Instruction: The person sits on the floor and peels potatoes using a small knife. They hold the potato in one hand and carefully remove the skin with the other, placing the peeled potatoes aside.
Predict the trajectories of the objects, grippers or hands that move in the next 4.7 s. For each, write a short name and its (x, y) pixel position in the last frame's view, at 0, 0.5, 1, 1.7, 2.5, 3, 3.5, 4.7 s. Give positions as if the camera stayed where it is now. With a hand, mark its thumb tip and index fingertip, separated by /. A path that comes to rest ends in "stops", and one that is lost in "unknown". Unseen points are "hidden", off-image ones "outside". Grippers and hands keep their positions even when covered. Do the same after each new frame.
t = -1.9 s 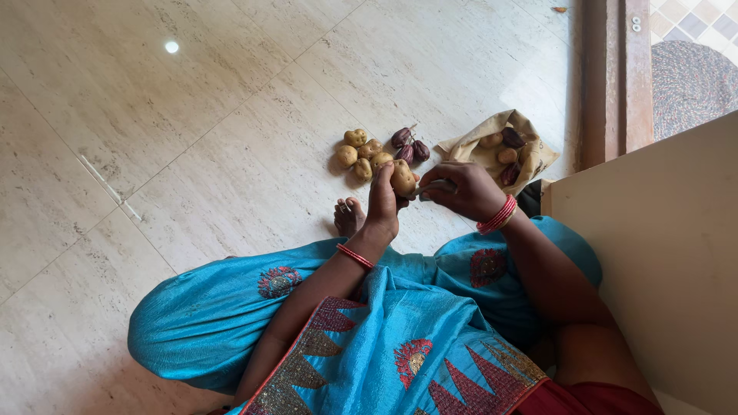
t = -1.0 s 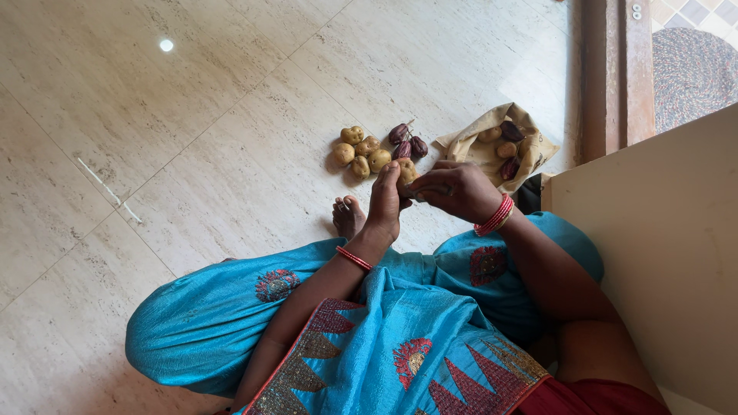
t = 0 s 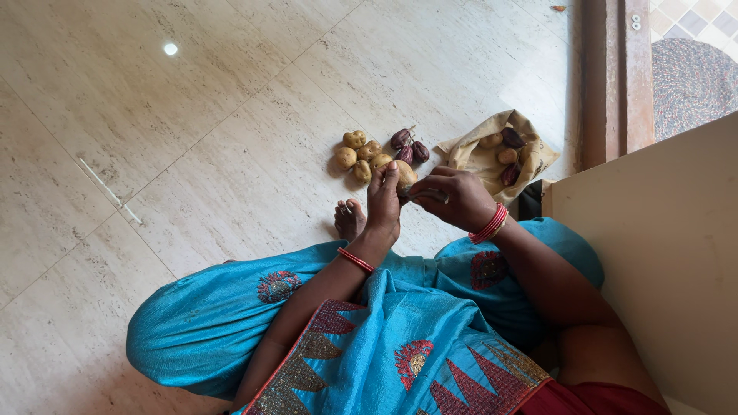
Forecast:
small grey peeling knife: (426, 194) (438, 177) (435, 179) (428, 191) (423, 198) (438, 171) (429, 187) (423, 193)
left hand: (390, 165)/(400, 167) (397, 167)/(405, 167) (399, 167)/(408, 162) (404, 173)/(405, 166) (394, 166)/(403, 169) (401, 168)/(408, 166) (390, 165)/(395, 160) (402, 172)/(405, 159)
right hand: (417, 203)/(412, 191) (428, 183)/(429, 170) (425, 185)/(424, 172) (424, 197)/(421, 185) (415, 207)/(408, 196) (431, 176)/(431, 163) (420, 194)/(416, 181) (419, 200)/(416, 189)

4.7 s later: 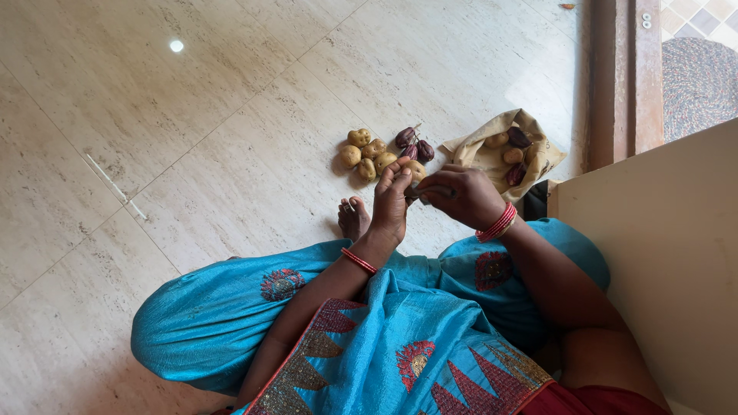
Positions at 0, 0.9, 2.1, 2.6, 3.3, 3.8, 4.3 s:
small grey peeling knife: (428, 191) (447, 165) (454, 156) (432, 167) (442, 171) (453, 169) (432, 180)
right hand: (424, 198)/(421, 188) (441, 171)/(443, 157) (451, 158)/(453, 146) (433, 178)/(430, 162) (446, 170)/(438, 161) (442, 172)/(443, 162) (433, 189)/(425, 183)

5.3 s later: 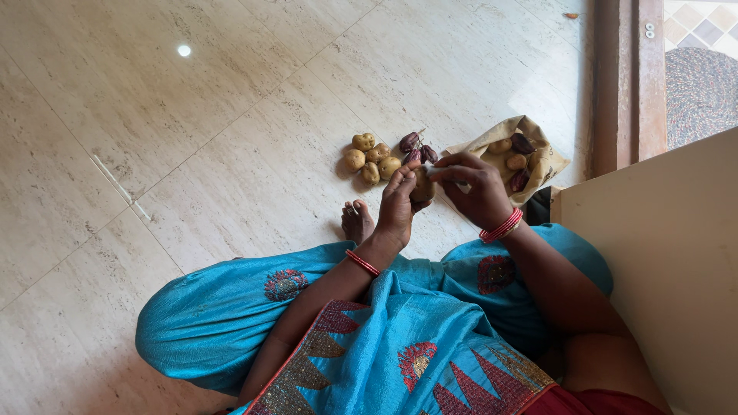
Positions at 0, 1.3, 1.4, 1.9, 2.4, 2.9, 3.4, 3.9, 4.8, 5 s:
light brown potato: (422, 186) (404, 173) (404, 173) (416, 180) (410, 178) (404, 175) (420, 183) (408, 173) (419, 178) (417, 177)
small grey peeling knife: (439, 174) (432, 190) (425, 200) (442, 172) (436, 174) (422, 197) (445, 163) (431, 186) (447, 168) (445, 171)
left hand: (411, 175)/(419, 163) (394, 169)/(395, 154) (395, 168)/(392, 154) (405, 177)/(414, 163) (411, 169)/(413, 163) (394, 168)/(406, 159) (405, 171)/(419, 161) (392, 167)/(403, 161) (402, 169)/(416, 159) (402, 166)/(420, 164)
right hand: (438, 181)/(432, 176) (428, 200)/(421, 194) (424, 211)/(415, 205) (442, 179)/(436, 169) (438, 183)/(433, 171) (424, 208)/(416, 200) (449, 171)/(443, 162) (431, 194)/(424, 189) (446, 176)/(441, 167) (443, 180)/(438, 170)

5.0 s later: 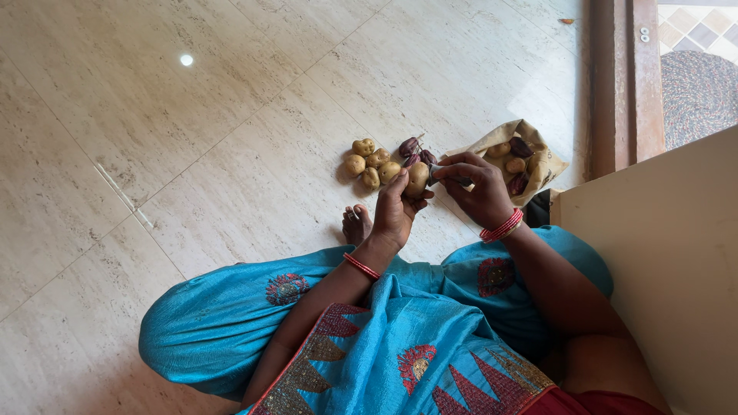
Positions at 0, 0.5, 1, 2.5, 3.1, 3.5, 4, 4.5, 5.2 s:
light brown potato: (416, 180) (417, 181) (408, 172) (408, 172) (412, 176) (425, 181) (410, 176) (401, 176) (436, 193)
small grey peeling knife: (444, 174) (438, 180) (425, 198) (421, 200) (438, 180) (454, 171) (440, 182) (427, 197) (445, 176)
left hand: (402, 169)/(420, 167) (415, 176)/(423, 167) (398, 172)/(407, 160) (397, 166)/(394, 162) (406, 171)/(396, 164) (426, 178)/(409, 173) (415, 170)/(412, 168) (400, 163)/(393, 165) (436, 189)/(425, 180)
right hand: (442, 183)/(437, 173) (437, 189)/(432, 180) (428, 207)/(419, 200) (424, 210)/(414, 203) (437, 188)/(432, 179) (446, 176)/(439, 167) (434, 190)/(429, 180) (422, 205)/(415, 198) (440, 181)/(436, 170)

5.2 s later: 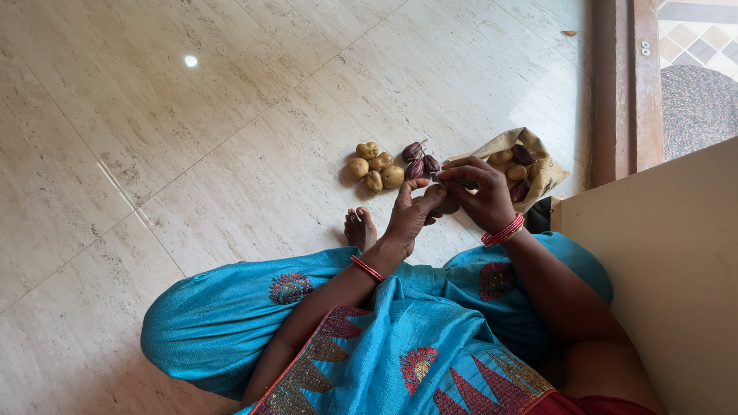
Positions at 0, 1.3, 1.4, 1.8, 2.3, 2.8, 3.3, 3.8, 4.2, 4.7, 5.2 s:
light brown potato: (439, 197) (431, 192) (419, 190) (410, 182) (420, 180) (427, 189) (413, 180) (435, 193) (410, 182) (414, 179) (425, 190)
small grey peeling knife: (450, 180) (447, 179) (446, 183) (441, 194) (451, 187) (457, 183) (435, 204) (458, 181) (444, 192) (443, 194) (454, 187)
left hand: (440, 192)/(429, 184) (435, 195)/(422, 172) (430, 188)/(417, 166) (414, 177)/(401, 167) (418, 174)/(408, 176) (430, 184)/(424, 175) (413, 176)/(402, 171) (437, 193)/(424, 177) (414, 180)/(401, 169) (414, 178)/(398, 175) (428, 186)/(424, 170)
right hand: (444, 185)/(441, 174) (443, 186)/(439, 175) (441, 189)/(436, 179) (433, 201)/(428, 194) (441, 193)/(438, 184) (446, 186)/(443, 175) (425, 211)/(421, 204) (447, 182)/(445, 173) (437, 197)/(433, 188) (435, 198)/(431, 190) (443, 189)/(439, 179)

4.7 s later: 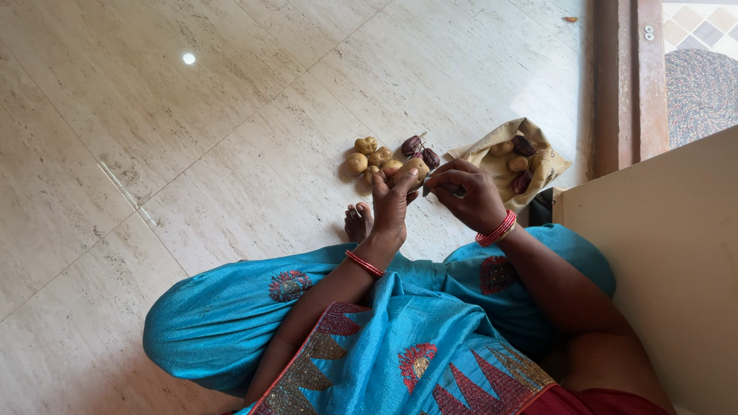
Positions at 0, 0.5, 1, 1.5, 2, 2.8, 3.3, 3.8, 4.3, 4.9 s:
light brown potato: (413, 173) (424, 184) (407, 175) (420, 180) (408, 175) (427, 186) (409, 175) (427, 182) (413, 179) (424, 176)
small grey peeling knife: (442, 188) (452, 180) (438, 194) (453, 180) (438, 194) (456, 178) (434, 196) (459, 176) (448, 182) (455, 177)
left hand: (412, 171)/(397, 169) (426, 180)/(422, 163) (404, 168)/(391, 163) (420, 175)/(404, 164) (405, 167)/(394, 165) (432, 181)/(426, 170) (409, 166)/(398, 165) (422, 173)/(409, 170) (414, 173)/(407, 164) (423, 174)/(412, 172)
right hand: (433, 192)/(429, 183) (441, 183)/(437, 172) (430, 198)/(424, 192) (439, 183)/(436, 173) (429, 198)/(425, 190) (441, 181)/(438, 171) (423, 203)/(420, 196) (446, 178)/(443, 170) (437, 188)/(434, 177) (442, 181)/(440, 171)

